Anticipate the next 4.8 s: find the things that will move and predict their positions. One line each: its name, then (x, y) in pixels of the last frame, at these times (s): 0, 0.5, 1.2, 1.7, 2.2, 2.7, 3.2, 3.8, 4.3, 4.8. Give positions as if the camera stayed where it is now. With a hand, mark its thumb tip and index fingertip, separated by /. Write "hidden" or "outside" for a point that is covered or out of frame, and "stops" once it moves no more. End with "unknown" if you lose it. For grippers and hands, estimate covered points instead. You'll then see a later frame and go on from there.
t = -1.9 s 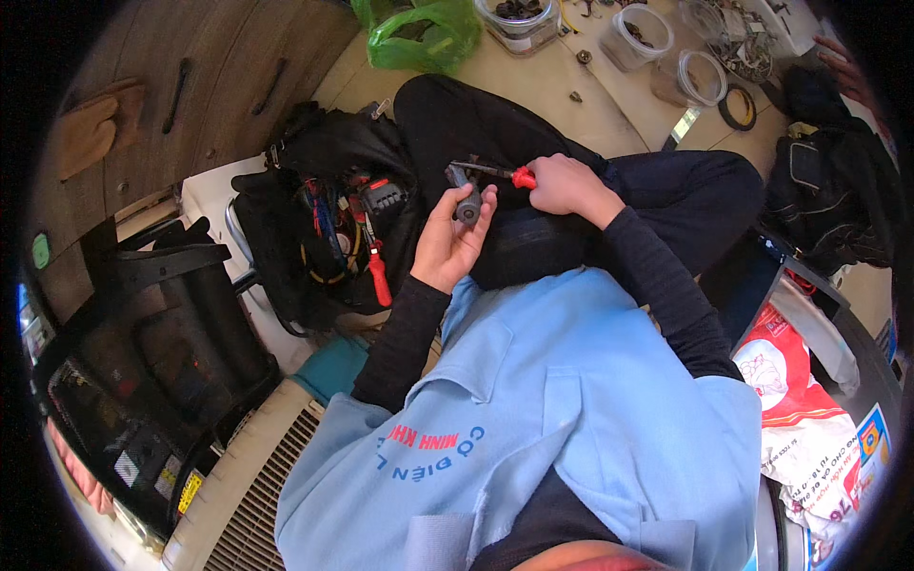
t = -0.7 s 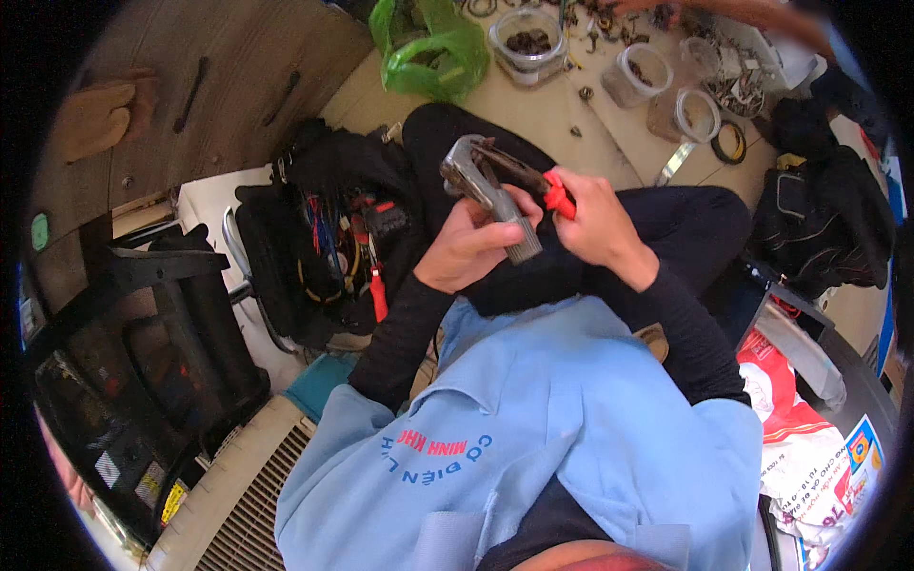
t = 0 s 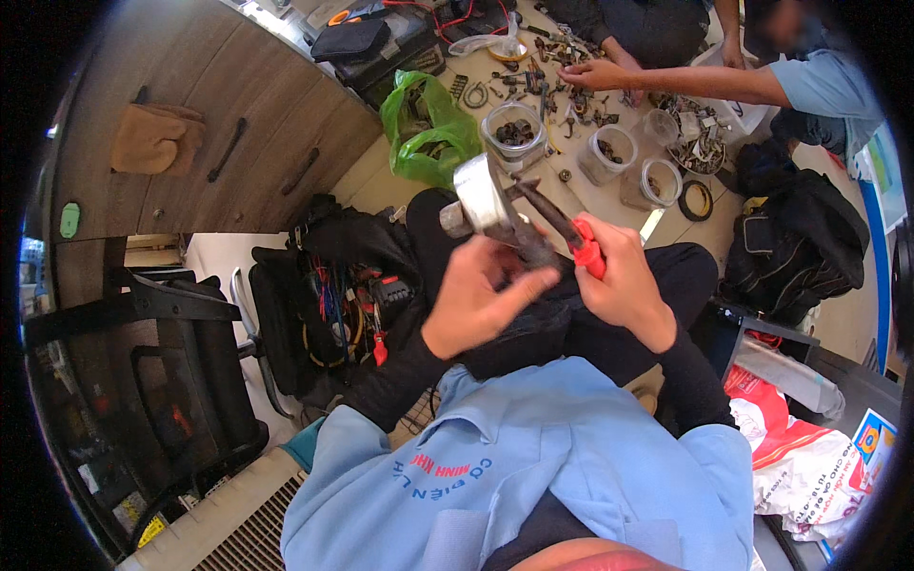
grey metal tube cutter: (500, 218) (495, 213) (480, 205) (556, 272) (527, 255) (521, 221) (473, 201) (490, 255) (495, 226) (455, 224)
red-handled pliers: (576, 240) (584, 250) (576, 250) (551, 311) (545, 282) (559, 252) (570, 244) (586, 234) (562, 236) (563, 270)
short copper pipe piece: (526, 187) (555, 186) (513, 205) (504, 212) (494, 218) (506, 201) (517, 185) (512, 185) (507, 184) (512, 192)
left hand: (550, 280)/(542, 236) (475, 187)/(496, 148) (419, 62)/(445, 75) (515, 233)/(573, 220) (336, 184)/(460, 211) (446, 101)/(530, 122) (442, 155)/(434, 180) (454, 286)/(456, 329) (556, 294)/(543, 273) (510, 213)/(517, 181)
right hand: (575, 256)/(573, 236) (589, 294)/(579, 274) (589, 268)/(581, 236) (547, 336)/(543, 325) (559, 315)/(551, 303) (569, 281)/(568, 266) (579, 264)/(579, 250) (605, 245)/(606, 208) (567, 257)/(570, 222) (572, 300)/(565, 278)

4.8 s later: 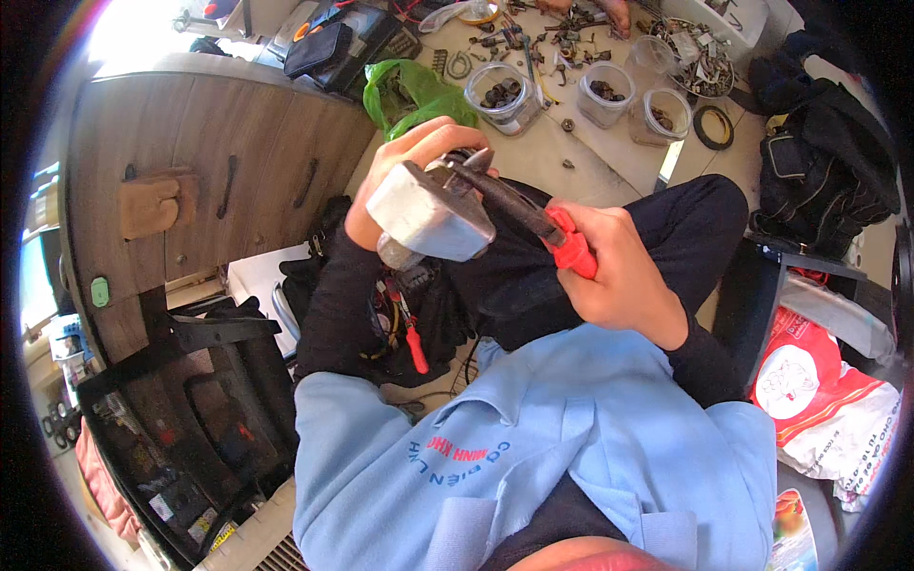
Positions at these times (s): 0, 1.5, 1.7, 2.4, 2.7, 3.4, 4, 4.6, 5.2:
grey metal tube cutter: (428, 207) (438, 212) (448, 224) (483, 207) (507, 188) (543, 153) (509, 182) (466, 229) (441, 237)
red-handled pliers: (550, 233) (548, 227) (567, 252) (568, 190) (577, 185) (608, 160) (571, 205) (534, 224) (552, 189)
short copper pipe piece: (476, 161) (471, 174) (488, 200) hidden hidden hidden hidden hidden hidden
left hand: (486, 182)/(481, 149) (506, 202)/(493, 177) (455, 152)/(434, 132) (522, 258)/(507, 255) (574, 262)/(563, 257) (617, 211)/(615, 217) (593, 248)/(636, 255) (484, 362)/(505, 358) (455, 296)/(460, 326)
right hand: (565, 263)/(554, 241) (565, 249)/(557, 228) (586, 281)/(571, 266) (590, 207)/(589, 181) (589, 202)/(596, 181) (601, 182)/(610, 156) (536, 215)/(562, 189) (520, 260)/(525, 237) (585, 213)/(578, 179)

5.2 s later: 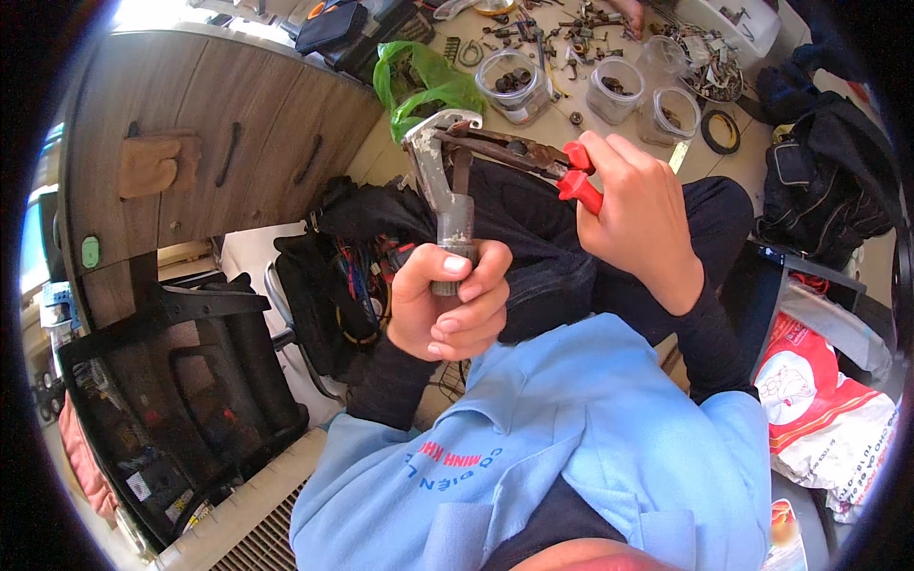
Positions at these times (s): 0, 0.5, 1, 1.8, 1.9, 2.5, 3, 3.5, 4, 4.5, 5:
grey metal tube cutter: (446, 197) (446, 212) (462, 215) (457, 205) (460, 206) (478, 252) (484, 162) (467, 176) (477, 204) (448, 199) (443, 195)
red-handled pliers: (560, 166) (523, 205) (521, 224) (529, 221) (533, 228) (563, 260) (573, 204) (554, 222) (565, 249) (524, 224) (509, 216)
short copper pipe piece: hidden hidden hidden hidden hidden hidden hidden hidden (516, 203) (479, 194) (470, 193)
left hand: (456, 259)/(459, 293) (451, 241)/(417, 236) (459, 223)/(449, 207) (440, 191)/(444, 189) (441, 188)/(447, 184) (424, 225)/(469, 210) (493, 137)/(489, 139) (485, 158)/(466, 149) (444, 161)/(463, 154) (429, 160)/(425, 161) (426, 187)/(417, 164)
right hand: (592, 192)/(587, 157) (548, 226)/(548, 209) (535, 240)/(538, 236) (547, 244)/(543, 233) (550, 248)/(543, 236) (594, 292)/(583, 288) (585, 231)/(581, 221) (564, 245)/(560, 241) (580, 280)/(580, 270) (542, 256)/(547, 256) (529, 241)/(537, 244)

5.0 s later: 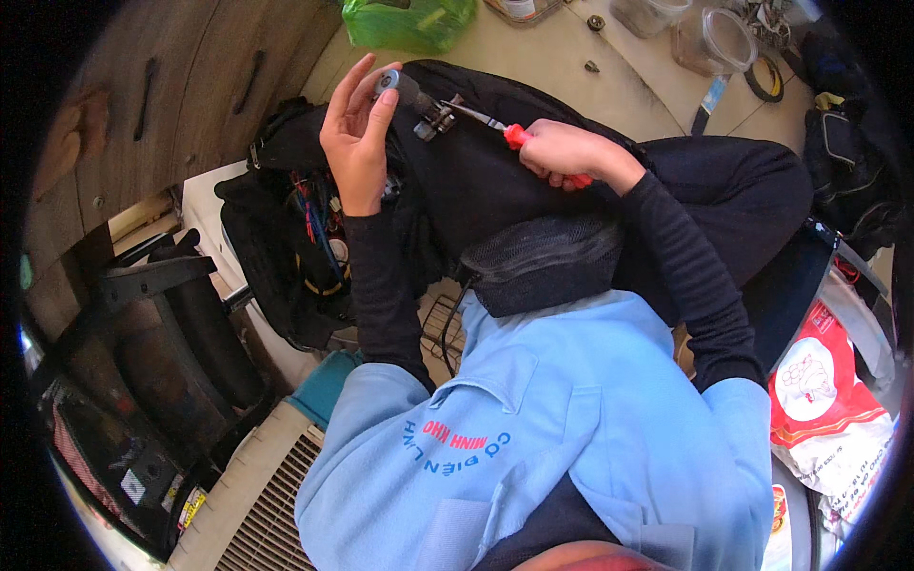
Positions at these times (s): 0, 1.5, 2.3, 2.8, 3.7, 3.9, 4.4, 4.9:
grey metal tube cutter: (414, 100) (438, 116) (444, 108) (440, 115) (444, 116) (438, 120) (496, 57) (520, 68)
red-handled pliers: (507, 131) (501, 130) (500, 132) (499, 131) (500, 133) (500, 134) (551, 112) (606, 100)
short copper pipe piece: (454, 101) (452, 102) (454, 103) hidden hidden hidden hidden (548, 19)
left hand: (389, 89)/(376, 61) (425, 41)/(445, 61) (437, 33)/(432, 46) (470, 41)/(455, 65) (492, 54)/(462, 61) (497, 63)/(463, 73) (416, 57)/(450, 80) (582, 137)/(565, 121)
right hand: (533, 166)/(544, 170) (530, 165)/(538, 169) (526, 168)/(536, 167) (524, 167)/(534, 161) (529, 170)/(529, 165) (529, 171)/(529, 165) (554, 144)/(556, 143) (605, 135)/(609, 108)

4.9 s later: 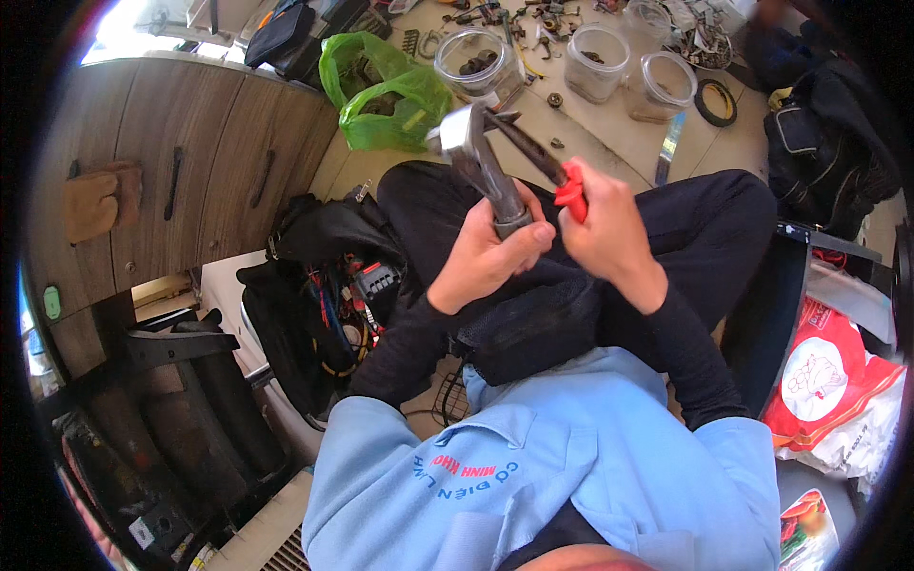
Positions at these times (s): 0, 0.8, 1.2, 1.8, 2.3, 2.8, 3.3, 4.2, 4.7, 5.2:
grey metal tube cutter: (483, 168) (447, 195) (444, 188) (470, 168) (473, 147) (393, 210) (424, 162) (435, 118) (443, 187) (487, 109)
red-handled pliers: (560, 180) (566, 235) (561, 189) (585, 169) (560, 179) (538, 286) (550, 196) (511, 160) (553, 255) (583, 198)
short copper pipe piece: (503, 118) (500, 182) hidden hidden hidden (460, 210) (483, 145) (493, 171) (499, 188) (526, 147)
left hand: (538, 219)/(527, 207) (375, 186)/(392, 162) (450, 226)/(425, 257) (457, 183)/(459, 204) (532, 186)/(522, 164) (372, 72)/(354, 85) (420, 201)/(394, 167) (482, 143)/(452, 127) (446, 125)/(432, 105) (347, 47)/(382, 72)
right hand: (564, 211)/(564, 187) (580, 262)/(578, 246) (588, 215)/(590, 190) (607, 194)/(613, 164) (571, 212)/(569, 190) (559, 344)/(551, 342) (572, 224)/(574, 201) (523, 188)/(524, 174) (568, 290)/(562, 275) (599, 225)/(596, 205)

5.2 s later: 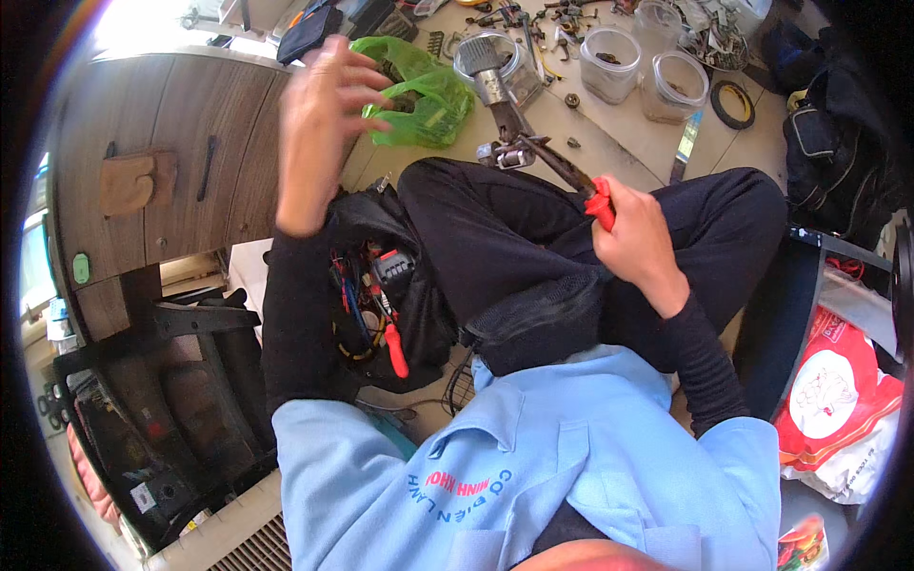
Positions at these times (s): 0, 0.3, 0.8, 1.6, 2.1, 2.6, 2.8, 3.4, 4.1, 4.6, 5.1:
grey metal tube cutter: (498, 107) (515, 146) (542, 196) (476, 164) (510, 138) (434, 178) (422, 187) (483, 168) (468, 143) (455, 199) (488, 244)
red-handled pliers: (590, 193) (636, 207) (654, 186) (589, 179) (601, 143) (555, 210) (554, 243) (593, 198) (557, 200) (570, 286) (620, 227)
short copper pipe piece: (536, 143) hidden hidden (524, 126) (505, 144) (481, 167) (470, 178) (535, 145) (508, 117) (509, 226) hidden
left hand: (360, 53)/(395, 73) (478, 53)/(532, 116) (557, 239)/(568, 250) (486, 219)/(459, 211) (519, 210)/(543, 176) (537, 148)/(522, 165) (449, 90)/(417, 95) (492, 216)/(480, 168) (523, 159)/(502, 150) (441, 115)/(442, 105) (487, 270)/(492, 276)
right hand: (605, 219)/(602, 200) (654, 226)/(652, 189) (673, 210)/(670, 167) (602, 206)/(608, 184) (612, 174)/(619, 139) (573, 238)/(569, 203) (581, 271)/(569, 249) (611, 225)/(612, 202) (567, 233)/(566, 220) (593, 320)/(584, 305) (647, 241)/(645, 202)

